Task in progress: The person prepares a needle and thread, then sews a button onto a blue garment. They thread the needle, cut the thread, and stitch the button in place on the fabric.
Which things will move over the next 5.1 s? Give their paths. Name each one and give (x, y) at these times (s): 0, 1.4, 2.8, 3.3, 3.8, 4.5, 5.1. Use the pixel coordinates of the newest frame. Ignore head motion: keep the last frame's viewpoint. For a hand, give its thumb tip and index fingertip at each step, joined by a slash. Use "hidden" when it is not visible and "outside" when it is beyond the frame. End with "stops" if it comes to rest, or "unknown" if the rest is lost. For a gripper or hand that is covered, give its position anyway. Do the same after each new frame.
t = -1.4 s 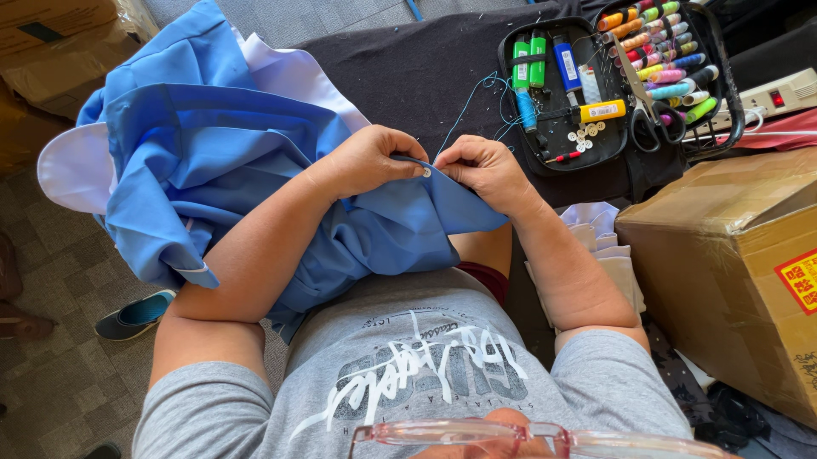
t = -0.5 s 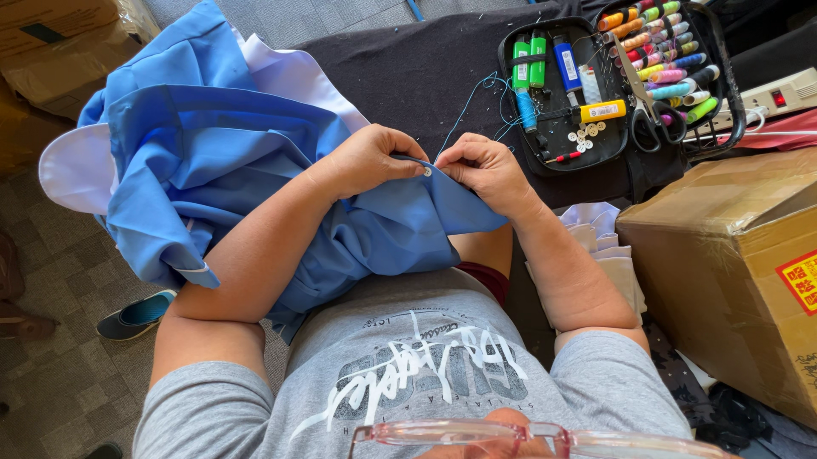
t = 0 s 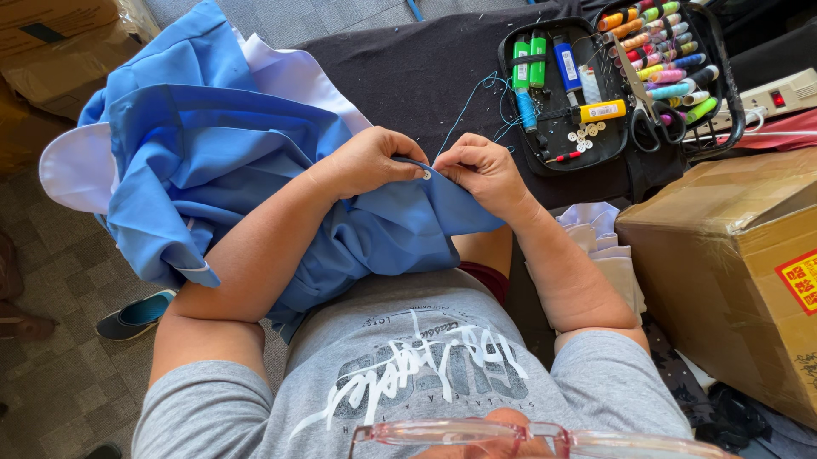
needle with blue thread: (470, 107) (480, 102) (498, 169) (517, 175) (508, 166) (522, 181) (519, 182)
right hand: (439, 171)/(434, 168) (426, 169)/(430, 164) (600, 127)/(607, 127) (436, 168)/(436, 163) (575, 152)/(578, 150) (438, 179)/(437, 160) (433, 172)/(431, 164)

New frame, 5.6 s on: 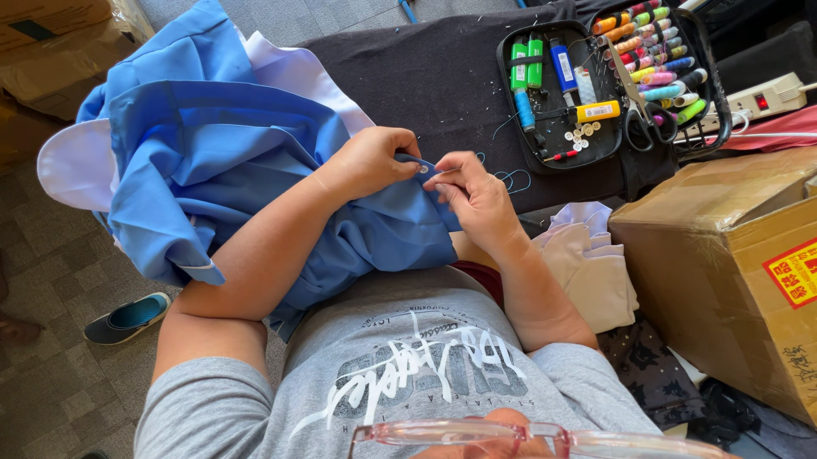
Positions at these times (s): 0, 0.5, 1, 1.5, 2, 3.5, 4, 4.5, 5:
needle with blue thread: (511, 179) (510, 177) (505, 177) (477, 179) (465, 165) (466, 178) (463, 172) (438, 135) (466, 91)
left hand: (419, 171)/(413, 163) (420, 169)/(413, 162) (420, 170)/(415, 161) (433, 172)/(435, 162) (425, 166)/(428, 158) (420, 188)/(427, 184) (417, 182)/(420, 176) (411, 177)/(414, 171) (411, 176)/(415, 169)
right hand: (442, 185)/(437, 172) (439, 180)/(438, 172) (433, 177)/(438, 172) (457, 148)/(455, 148) (482, 104)/(478, 110) (449, 167)/(435, 160) (446, 144)/(442, 141) (461, 75)/(454, 68) (430, 157)/(426, 153)

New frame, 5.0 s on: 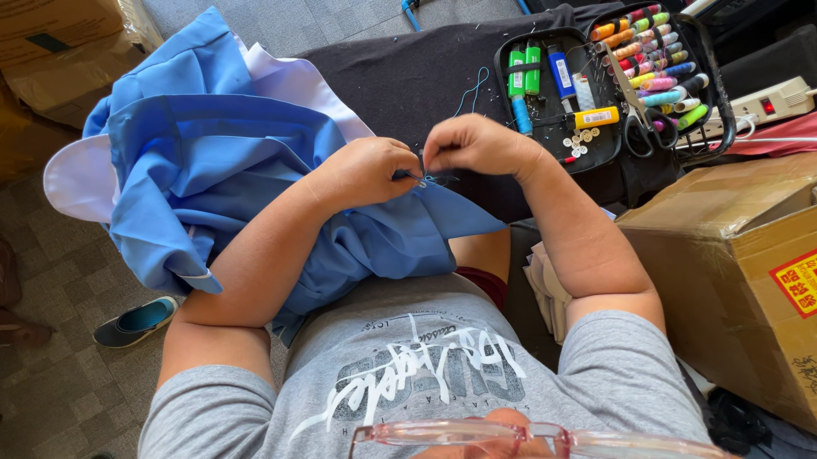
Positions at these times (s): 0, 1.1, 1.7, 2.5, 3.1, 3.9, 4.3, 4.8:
right hand: (432, 167)/(427, 164) (443, 140)/(433, 133) (436, 166)/(429, 164) (434, 176)/(429, 172) (433, 174)/(430, 173) (436, 175)/(429, 174) (433, 169)/(425, 160) (437, 168)/(437, 162)

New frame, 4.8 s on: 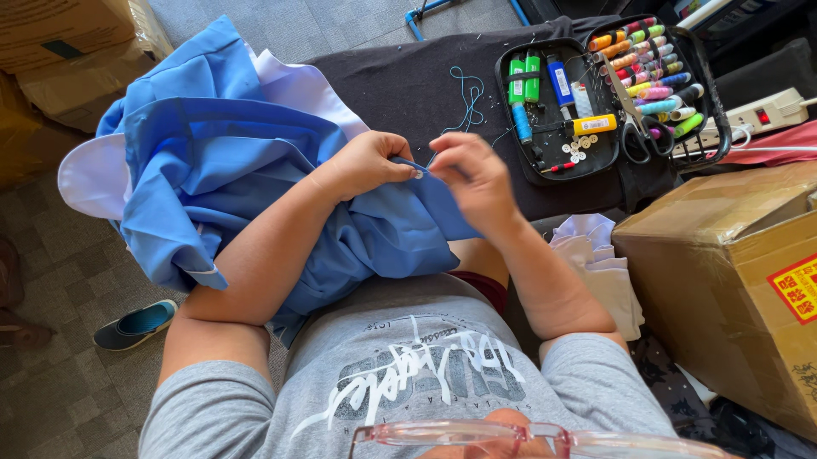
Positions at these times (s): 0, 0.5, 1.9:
needle with blue thread: (468, 102) (451, 149) (445, 179)
right hand: (439, 167)/(440, 161) (601, 101)/(617, 79) (453, 163)/(457, 160)

